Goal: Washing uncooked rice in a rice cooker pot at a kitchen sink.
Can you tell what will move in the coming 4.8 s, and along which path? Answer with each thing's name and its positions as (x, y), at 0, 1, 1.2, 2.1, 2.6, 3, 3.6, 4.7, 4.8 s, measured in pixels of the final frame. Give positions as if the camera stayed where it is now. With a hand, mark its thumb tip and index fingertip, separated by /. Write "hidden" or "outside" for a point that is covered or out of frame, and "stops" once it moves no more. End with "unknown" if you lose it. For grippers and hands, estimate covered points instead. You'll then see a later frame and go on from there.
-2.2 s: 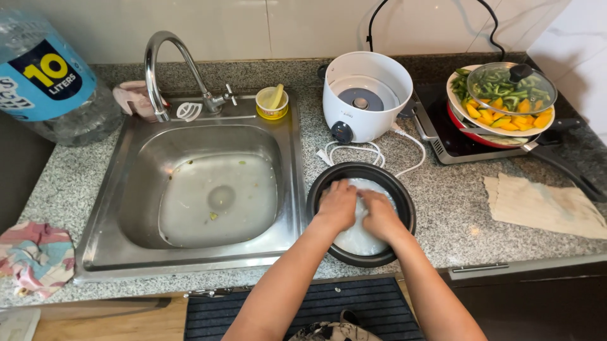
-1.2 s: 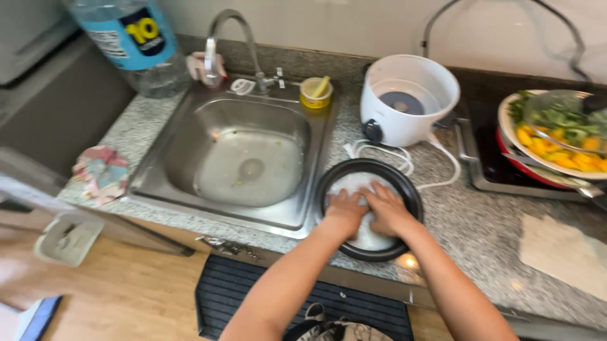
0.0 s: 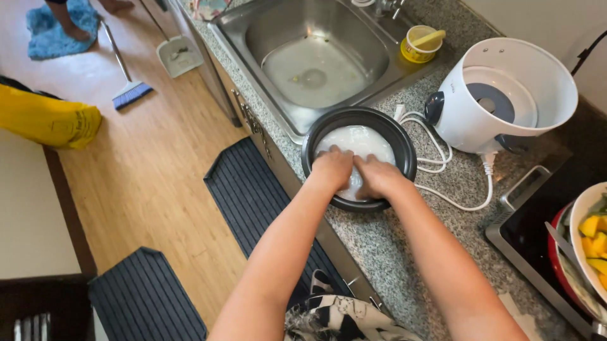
uncooked white rice: (356, 170) (360, 179) (361, 181) (361, 176) (364, 170) (362, 173) (365, 162) (363, 169) (363, 170)
left hand: (342, 181)/(344, 159) (348, 171)/(353, 151) (345, 171)/(344, 162) (346, 174)/(344, 157) (359, 200)/(360, 192) (352, 179)/(357, 160) (352, 166)/(357, 155) (348, 170)/(353, 166) (348, 169)/(353, 166)
right hand: (359, 200)/(355, 156) (367, 197)/(359, 153) (372, 200)/(359, 157) (371, 176)/(361, 149) (378, 160)/(361, 147) (374, 171)/(358, 147) (378, 163)/(367, 148) (368, 182)/(363, 157) (366, 182)/(364, 157)

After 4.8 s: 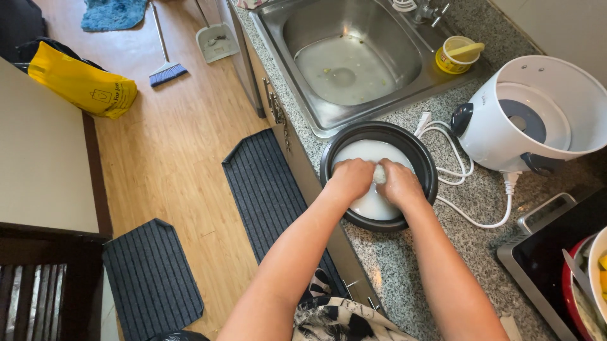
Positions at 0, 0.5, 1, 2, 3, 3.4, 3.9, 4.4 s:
uncooked white rice: (378, 175) (379, 175) (379, 174) (377, 166) (371, 176) (375, 173) (369, 175) (377, 163)
left hand: (364, 173)/(369, 170) (364, 174)/(369, 172) (364, 175)/(368, 173) (362, 161)/(365, 155) (358, 183)/(359, 173) (362, 171)/(367, 158) (360, 167)/(355, 161) (376, 163)/(369, 147)
right hand: (380, 188)/(381, 163) (381, 189)/(380, 162) (382, 188)/(380, 162) (385, 174)/(373, 158) (380, 193)/(373, 161) (386, 174)/(378, 152) (370, 211)/(370, 161) (380, 180)/(380, 156)

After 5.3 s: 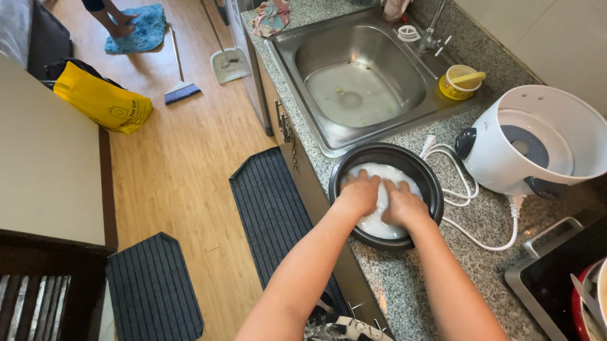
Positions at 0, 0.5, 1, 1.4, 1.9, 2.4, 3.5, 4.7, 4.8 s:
uncooked white rice: (382, 197) (389, 189) (387, 194) (388, 196) (387, 218) (387, 218) (384, 207) stops
left hand: (370, 200)/(375, 180) (374, 192)/(377, 185) (379, 196)/(380, 179) (373, 197)/(387, 170) (393, 169)/(403, 165) (400, 170)/(409, 197) (379, 203)/(386, 178) (375, 198)/(367, 191) (380, 208)/(369, 197)
right hand: (386, 220)/(388, 178) (390, 197)/(388, 182) (388, 209)/(390, 171) (393, 211)/(391, 179) (386, 198)/(393, 189) (388, 200)/(392, 190) (371, 233)/(385, 180) (392, 236)/(387, 193) (394, 234)/(385, 199)

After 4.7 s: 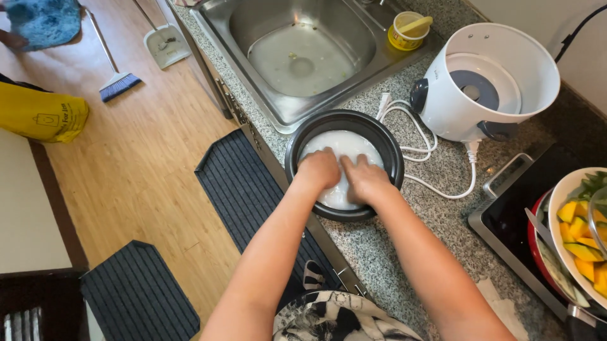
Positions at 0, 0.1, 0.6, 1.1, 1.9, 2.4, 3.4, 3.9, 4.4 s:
left hand: (335, 162)/(326, 156) (341, 172)/(329, 162) (348, 215)/(363, 202) (336, 177)/(342, 168) (345, 203)/(358, 163) (328, 183)/(335, 164) (331, 160)/(334, 152) (329, 160)/(332, 148) (329, 170)/(331, 157)
right hand: (355, 196)/(343, 155) (356, 194)/(343, 161) (365, 167)/(352, 151) (357, 183)/(348, 141) (354, 164)/(348, 139) (359, 179)/(352, 151) (355, 188)/(345, 149) (355, 166)/(340, 142) (353, 180)/(346, 147)

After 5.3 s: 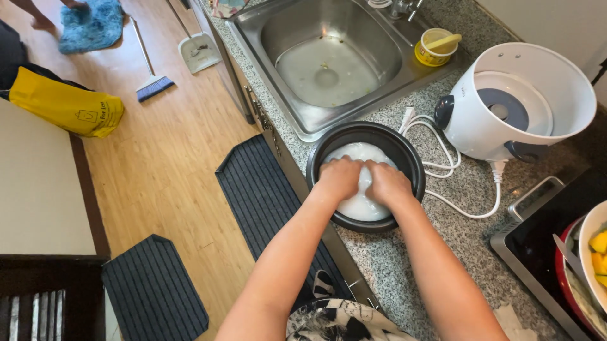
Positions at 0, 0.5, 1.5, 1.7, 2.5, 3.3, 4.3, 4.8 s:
left hand: (349, 181)/(359, 167) (353, 177)/(346, 160) (349, 169)/(354, 159) (350, 177)/(349, 159) (355, 179)/(362, 152) (350, 173)/(354, 159) (344, 169)/(341, 161) (356, 174)/(361, 168)
right hand: (372, 193)/(367, 162) (358, 197)/(361, 156) (372, 177)/(362, 153) (360, 202)/(361, 156) (364, 189)/(363, 155) (370, 184)/(362, 154) (360, 194)/(362, 153) (369, 173)/(365, 145)

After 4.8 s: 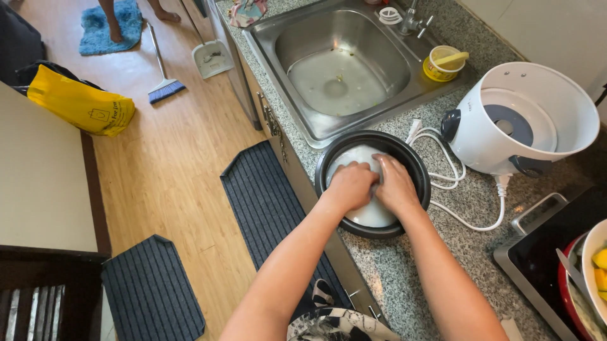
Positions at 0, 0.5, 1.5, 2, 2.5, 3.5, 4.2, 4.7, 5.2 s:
uncooked white rice: (375, 183) (368, 189) (376, 187) (372, 188) (377, 192) (376, 196) (379, 175) (374, 183) (373, 179)
left hand: (367, 185)/(372, 179) (359, 183)/(361, 177) (366, 216)/(379, 207) (361, 184)/(370, 170) (370, 214)/(368, 204) (384, 157)/(385, 177) (371, 151)/(371, 167) (358, 148)/(370, 164) (354, 146)/(369, 158)
right hand: (379, 185)/(376, 157) (366, 208)/(371, 162) (393, 180)/(379, 162) (385, 188)/(376, 162) (383, 171)/(380, 166) (375, 171)/(386, 163) (378, 163)/(376, 168) (388, 155)/(364, 171) (391, 158)/(371, 167)

